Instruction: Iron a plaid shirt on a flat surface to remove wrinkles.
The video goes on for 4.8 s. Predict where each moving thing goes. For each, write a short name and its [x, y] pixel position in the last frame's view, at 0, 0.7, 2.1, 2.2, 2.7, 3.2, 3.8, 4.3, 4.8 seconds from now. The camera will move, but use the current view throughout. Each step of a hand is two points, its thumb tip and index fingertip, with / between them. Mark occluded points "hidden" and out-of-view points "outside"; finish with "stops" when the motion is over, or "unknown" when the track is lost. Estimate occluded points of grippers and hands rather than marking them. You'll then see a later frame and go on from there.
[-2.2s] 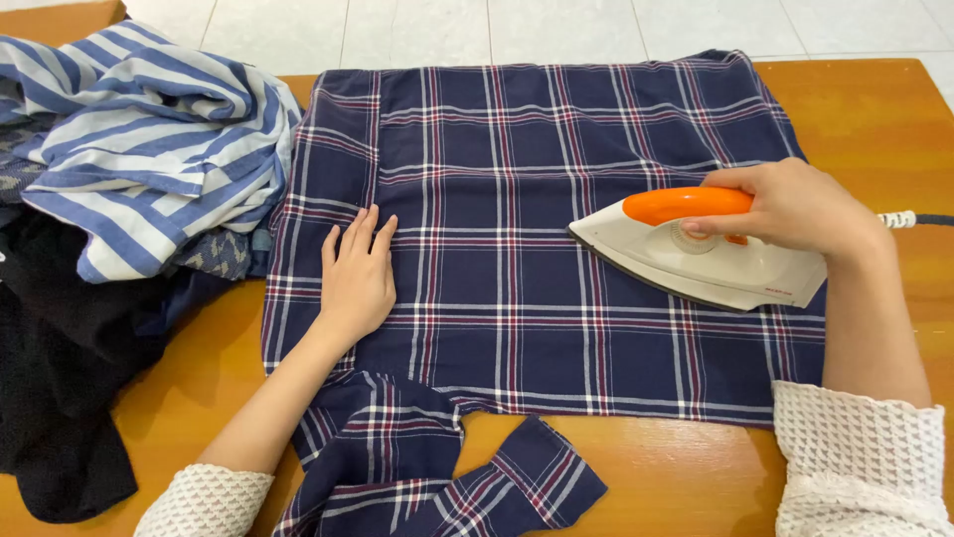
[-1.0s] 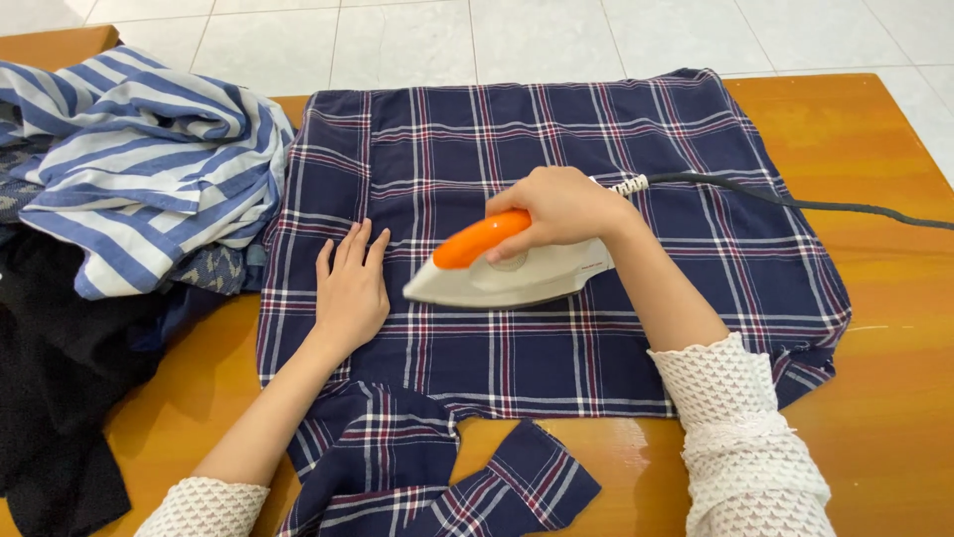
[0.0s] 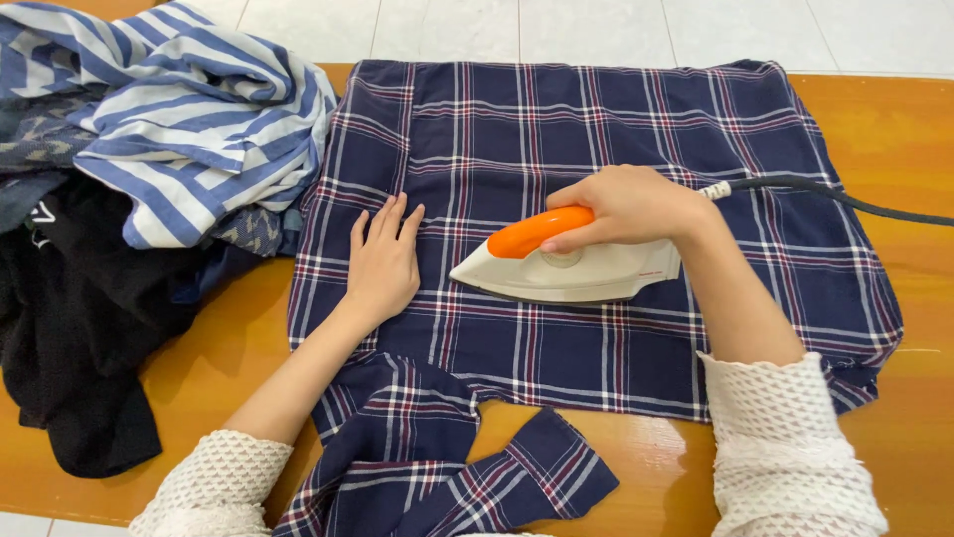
white iron with orange handle: [566, 260] [734, 259] [555, 229] [554, 239] [550, 230] [550, 231] [658, 259] [780, 266] [790, 263]
right hand: [548, 255]/[545, 223] [717, 235]/[756, 254] [525, 200]/[570, 195] [526, 224]/[567, 207] [520, 198]/[566, 192] [518, 202]/[564, 194] [633, 237]/[672, 236] [764, 240]/[809, 260] [782, 242]/[831, 258]

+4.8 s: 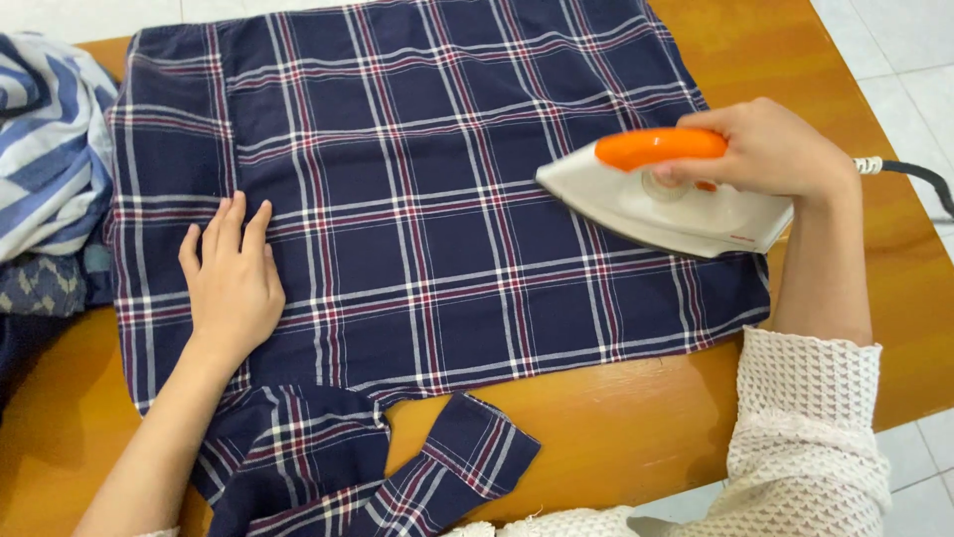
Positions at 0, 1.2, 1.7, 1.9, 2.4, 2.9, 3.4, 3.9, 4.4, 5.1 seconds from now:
white iron with orange handle: [666, 192] [417, 201] [379, 201] [383, 233] [408, 231] [527, 231] [637, 229] [697, 237] [640, 233] [484, 221]
left hand: [265, 252]/[265, 207] [265, 254]/[263, 207] [259, 252]/[247, 203] [255, 259]/[246, 202] [260, 263]/[257, 207] stops
right hand: [656, 172]/[701, 180] [378, 180]/[433, 172] [329, 175]/[384, 167] [346, 231]/[395, 202] [376, 226]/[412, 206] [509, 220]/[551, 210] [626, 216]/[661, 215] [709, 233]/[712, 217] [640, 225]/[663, 216] [462, 216]/[480, 183]

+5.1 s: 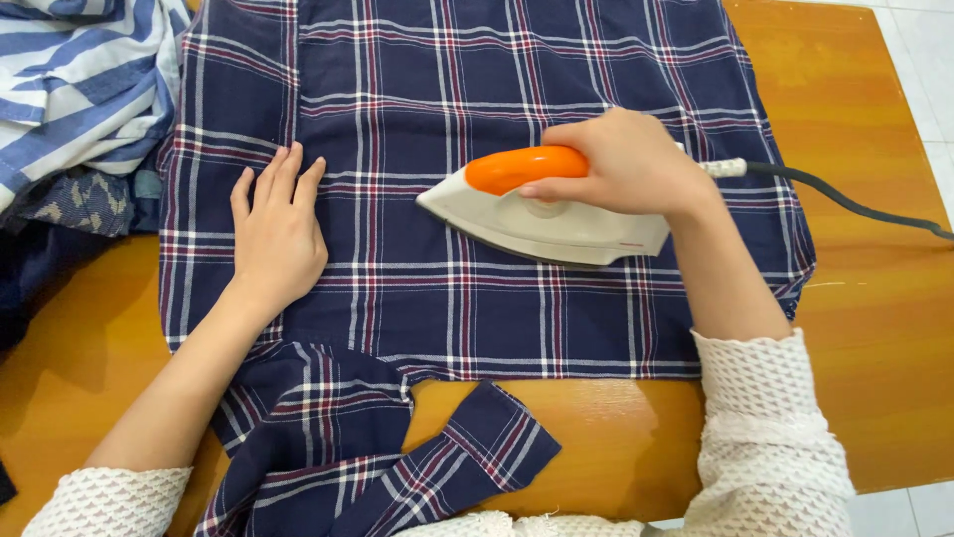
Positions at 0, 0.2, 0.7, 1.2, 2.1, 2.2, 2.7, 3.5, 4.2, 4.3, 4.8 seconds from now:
white iron with orange handle: [546, 207] [512, 202] [434, 180] [470, 219] [764, 210] [763, 212] [639, 217] [428, 188] [431, 182] [438, 194] [443, 188]
left hand: [303, 213]/[321, 165] [306, 214]/[320, 164] [295, 215]/[295, 144] [295, 214]/[285, 139] [313, 211]/[320, 166] [312, 208]/[319, 165] [312, 208]/[319, 165] [305, 211]/[304, 164] [291, 217]/[284, 140] stops
right hand: [527, 199]/[547, 170] [483, 188]/[530, 174] [387, 155]/[445, 140] [439, 216]/[460, 184] [760, 166]/[789, 196] [760, 173]/[788, 201] [625, 197]/[675, 195] [386, 168]/[416, 135] [389, 162]/[410, 124] [400, 193]/[415, 149] [410, 183]/[424, 146]

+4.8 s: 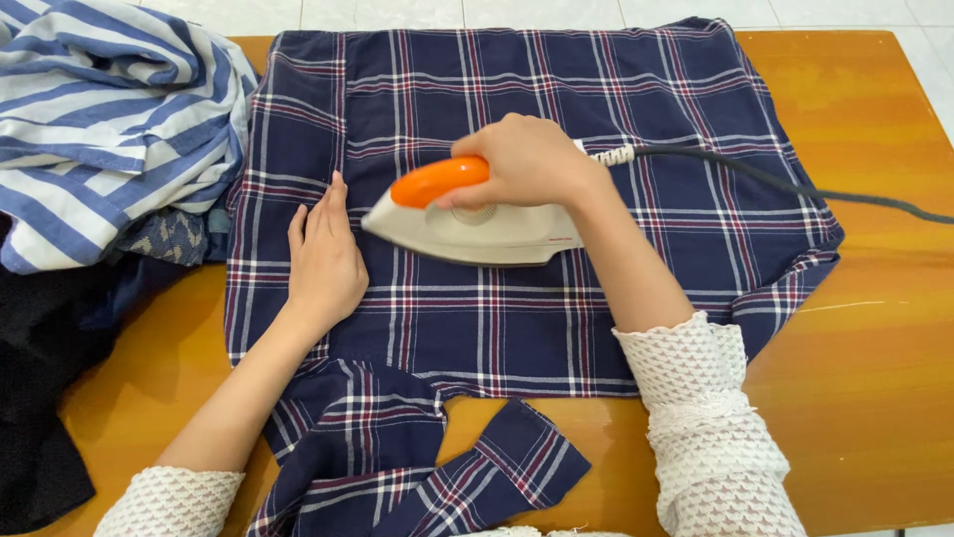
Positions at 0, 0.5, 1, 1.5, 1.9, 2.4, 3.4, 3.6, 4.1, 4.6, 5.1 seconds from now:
white iron with orange handle: [474, 213] [475, 205] [476, 198] [485, 215] [509, 246] [541, 248] [572, 203] [578, 224] [588, 204] [651, 211] [706, 231]
left hand: [339, 244]/[334, 176] [341, 247]/[339, 179] [339, 246]/[338, 178] [341, 247]/[341, 181] [347, 244]/[360, 199] stops
right hand: [444, 210]/[457, 176] [444, 193]/[457, 159] [443, 181]/[463, 150] [452, 210]/[467, 173] [492, 257]/[485, 216] [531, 255]/[527, 212] [548, 184]/[569, 161] [563, 219]/[565, 185] [569, 190]/[581, 164] [629, 175]/[675, 196] [697, 195]/[737, 192]

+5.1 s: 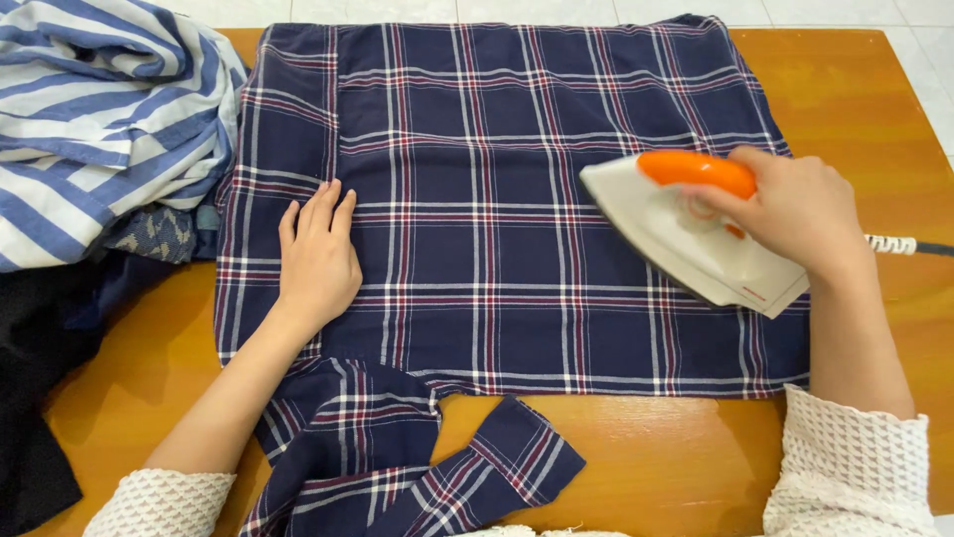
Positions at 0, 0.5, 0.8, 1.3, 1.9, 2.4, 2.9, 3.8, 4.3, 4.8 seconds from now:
white iron with orange handle: [699, 227] [709, 248] [710, 221] [727, 210] [729, 210] [731, 204] [736, 241] [703, 214] [683, 247] [661, 245]
right hand: [690, 190]/[730, 187] [695, 231]/[753, 231] [699, 192]/[745, 204] [717, 166]/[759, 189] [720, 167]/[763, 194] [728, 159]/[770, 184] [730, 229]/[746, 227] [691, 177]/[733, 192] [673, 241]/[688, 229] [651, 242]/[668, 230]

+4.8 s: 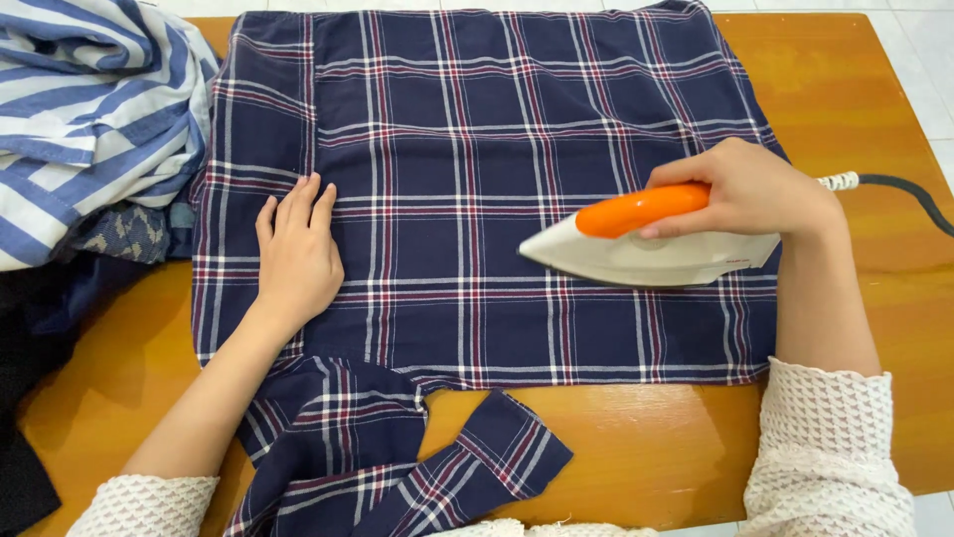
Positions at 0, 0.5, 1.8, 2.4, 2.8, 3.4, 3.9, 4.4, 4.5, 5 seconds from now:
white iron with orange handle: [650, 237] [590, 201] [429, 188] [425, 190] [450, 212] [499, 216] [522, 222] [534, 232] [537, 228] [555, 235]
left hand: [321, 235]/[330, 189] [320, 236]/[331, 191] [320, 238]/[319, 180] [316, 238]/[309, 175] [315, 236]/[311, 173] [320, 238]/[329, 192] stops
right hand: [641, 235]/[657, 223] [573, 189]/[587, 164] [377, 168]/[434, 150] [372, 166]/[428, 154] [415, 212]/[432, 183] [468, 208]/[484, 181] [503, 227]/[502, 188] [520, 241]/[515, 201] [520, 239]/[521, 199] [545, 246]/[535, 202]

